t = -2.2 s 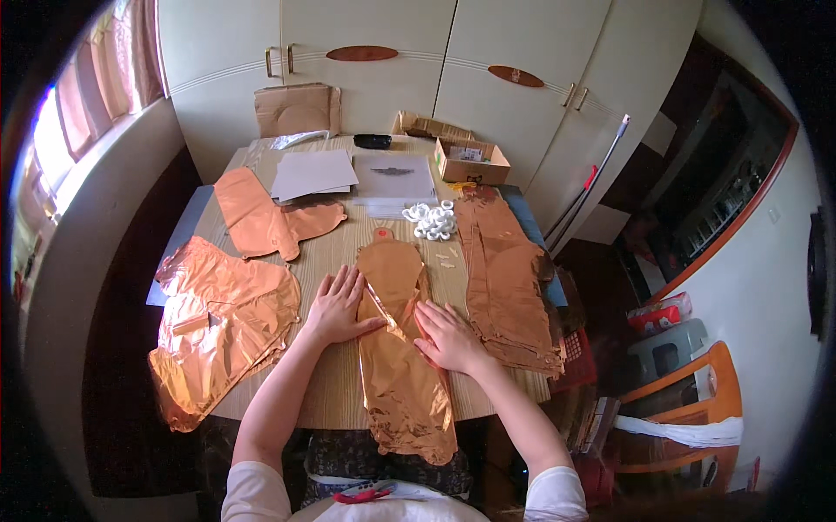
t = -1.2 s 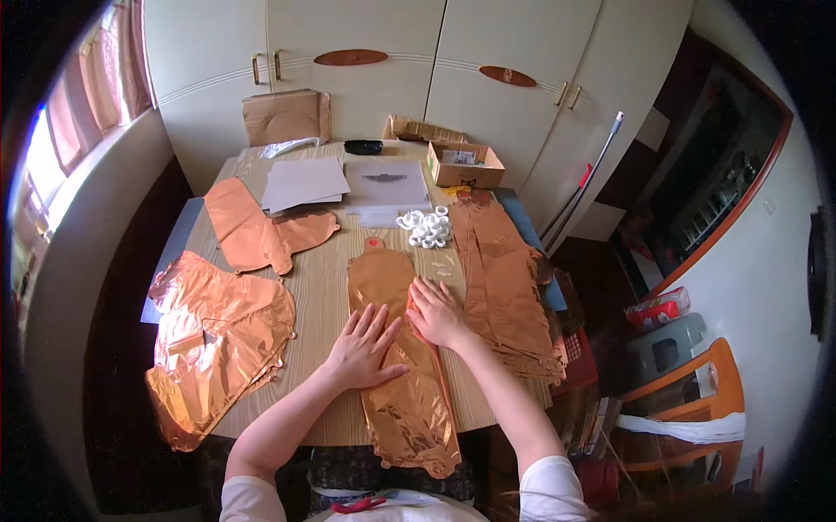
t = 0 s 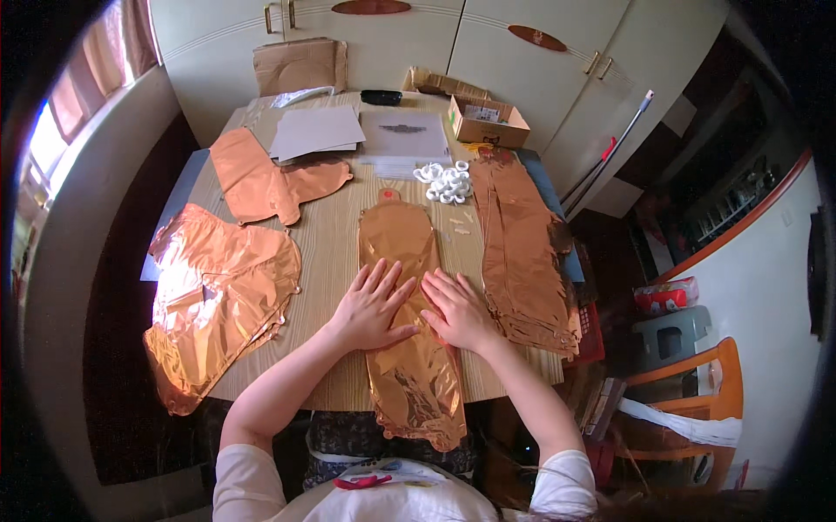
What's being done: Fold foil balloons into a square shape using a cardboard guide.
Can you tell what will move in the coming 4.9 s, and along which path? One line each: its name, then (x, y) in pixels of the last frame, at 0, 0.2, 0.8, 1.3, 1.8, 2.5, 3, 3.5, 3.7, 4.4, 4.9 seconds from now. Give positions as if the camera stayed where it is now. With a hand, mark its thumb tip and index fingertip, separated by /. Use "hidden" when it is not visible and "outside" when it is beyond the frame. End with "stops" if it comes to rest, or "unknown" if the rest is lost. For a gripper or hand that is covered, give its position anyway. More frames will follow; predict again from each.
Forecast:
left hand: (416, 329)/(412, 276) (418, 329)/(412, 276) (415, 330)/(413, 278) (416, 329)/(411, 276) (412, 323)/(407, 275) (433, 279)/(432, 241) (434, 281)/(431, 238) (433, 281)/(430, 237) (427, 280)/(427, 237) (398, 230)/(398, 211) (299, 168)/(296, 163)
right hand: (423, 314)/(426, 281) (422, 314)/(426, 281) (424, 283)/(429, 246) (424, 279)/(431, 236) (430, 362)/(427, 328) (427, 363)/(425, 330) (442, 378)/(436, 339) (444, 368)/(435, 342) (437, 371)/(431, 344) (447, 376)/(441, 349) (463, 372)/(454, 339)

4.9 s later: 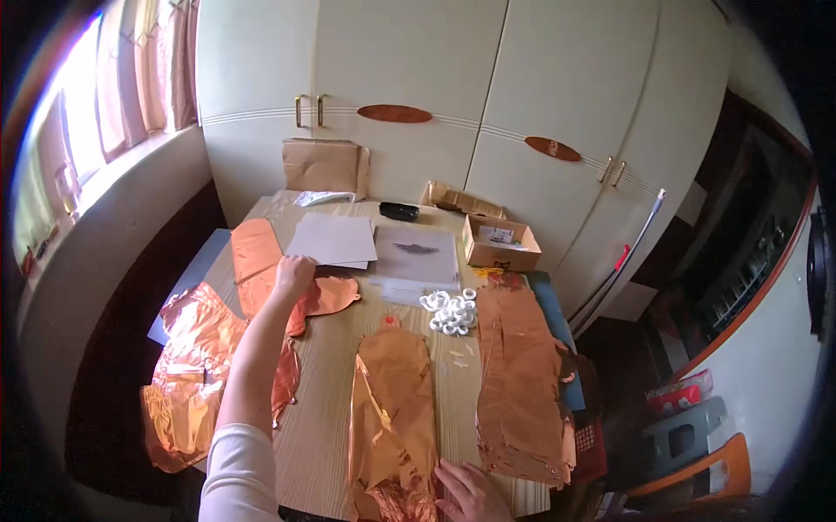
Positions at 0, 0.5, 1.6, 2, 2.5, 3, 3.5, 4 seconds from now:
long copper foil balloon: (393, 424) (393, 424) (393, 424) (393, 424) (393, 424) (393, 424) (390, 497) (391, 499)
grey cardboard sheet: (333, 239) (335, 233) (384, 420) (384, 436) (379, 463) (376, 463) (378, 464) (377, 471)
left hand: (309, 274)/(307, 268) (312, 257)/(313, 255) (345, 461)/(355, 437) (346, 476)/(356, 451) (345, 503)/(351, 475) outside/(351, 476) (338, 521)/(353, 482) (344, 503)/(357, 487)
right hand: (443, 497)/(438, 466) (437, 505)/(436, 469) outside/(414, 499) outside/(409, 511) outside/(417, 512) (434, 520)/(427, 477) (432, 520)/(427, 480) (430, 505)/(426, 483)

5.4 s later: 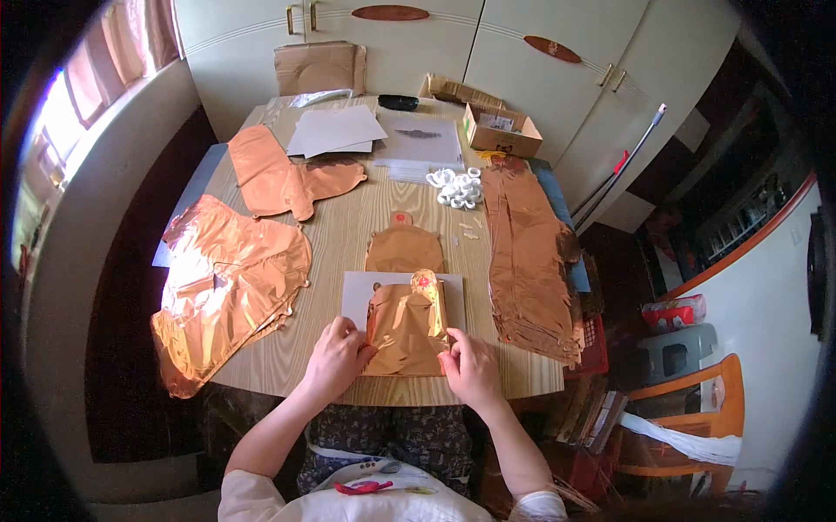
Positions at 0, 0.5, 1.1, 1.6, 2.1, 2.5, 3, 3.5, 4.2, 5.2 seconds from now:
left hand: (372, 351)/(364, 341) (369, 344)/(354, 337) (418, 425)/(407, 363) (412, 428)/(407, 368) (407, 441)/(403, 383) (398, 436)/(402, 383) (397, 434)/(398, 381) (394, 433)/(395, 381) (395, 433)/(398, 383) (394, 396)/(380, 356)
right hand: (442, 354)/(449, 330) (442, 355)/(439, 335) (440, 354)/(438, 334) (437, 359)/(445, 328) (411, 370)/(419, 336) (406, 370)/(422, 321) (408, 360)/(424, 312) (410, 307)/(422, 273) (391, 365)/(393, 323) (387, 355)/(399, 308)

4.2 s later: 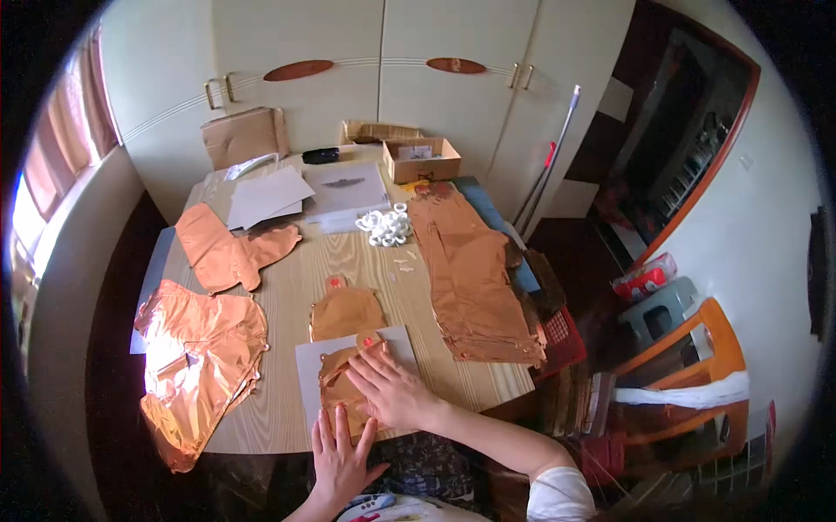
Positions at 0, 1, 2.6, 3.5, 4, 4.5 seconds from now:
long copper foil balloon: (350, 363) (383, 362) (335, 367) stops
grey cardboard sheet: (359, 384) (359, 384) (442, 293) (456, 314) stops
left hand: (384, 468)/(371, 421) (370, 434)/(346, 400) (386, 426)/(347, 389) stops
right hand: (360, 406)/(351, 368) (355, 398)/(353, 353) (487, 253)/(485, 249) (326, 376)/(314, 352) (321, 352)/(315, 322) (419, 334)/(421, 287)

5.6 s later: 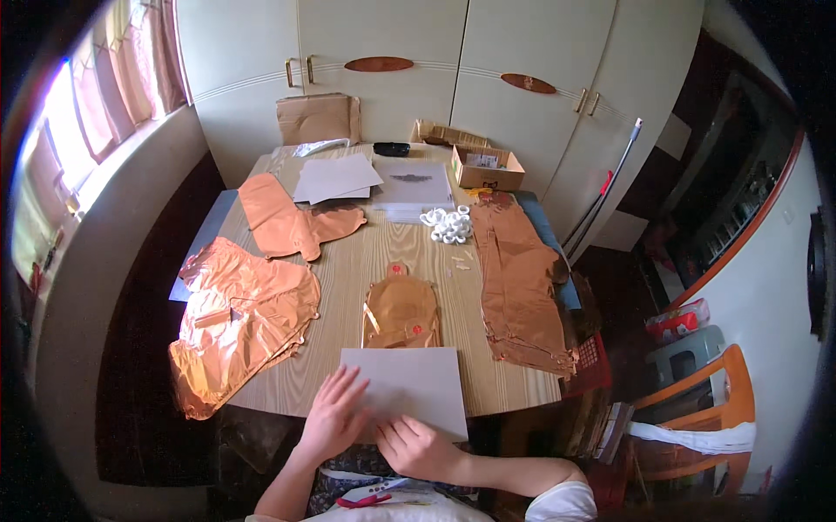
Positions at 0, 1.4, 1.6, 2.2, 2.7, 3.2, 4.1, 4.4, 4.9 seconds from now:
long copper foil balloon: (401, 320) (401, 320) (401, 320) (401, 320) (401, 320) (397, 307) (394, 300) (392, 300) (387, 347)
left hand: (365, 411)/(366, 381) (406, 400)/(407, 368) (404, 400)/(403, 368) (404, 403)/(409, 369) (409, 398)/(414, 366) (408, 399)/(413, 366) (412, 399)/(415, 365) (412, 401)/(416, 367) (409, 404)/(409, 372)
right hand: (390, 447)/(385, 429) (418, 331)/(421, 307) (409, 359)/(410, 331) (429, 364)/(432, 341) (434, 343)/(433, 336) (417, 311)/(431, 283) (420, 334)/(431, 313) (422, 332)/(427, 308) (429, 351)/(418, 345)

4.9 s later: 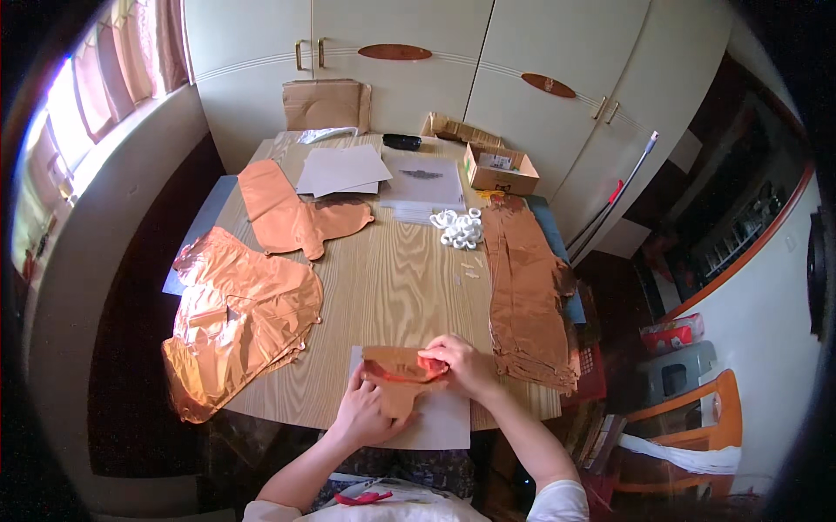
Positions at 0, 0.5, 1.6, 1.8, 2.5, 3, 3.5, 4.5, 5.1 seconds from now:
long copper foil balloon: (401, 373) (403, 386) (402, 340) (406, 381) (413, 384) stops
left hand: (412, 415)/(413, 382) (407, 418)/(411, 388) (418, 418)/(421, 386) (408, 421)/(414, 395) (385, 385)/(394, 351) (398, 399)/(395, 362) (398, 399)/(394, 363) (406, 378)/(409, 342) (408, 380)/(408, 340)
right hand: (435, 362)/(423, 356) (433, 380)/(425, 371) (433, 362)/(430, 353) (435, 376)/(432, 369) (434, 378)/(432, 374) (433, 393)/(432, 376) (413, 386)/(417, 360) (421, 388)/(417, 362) (420, 385)/(434, 348)

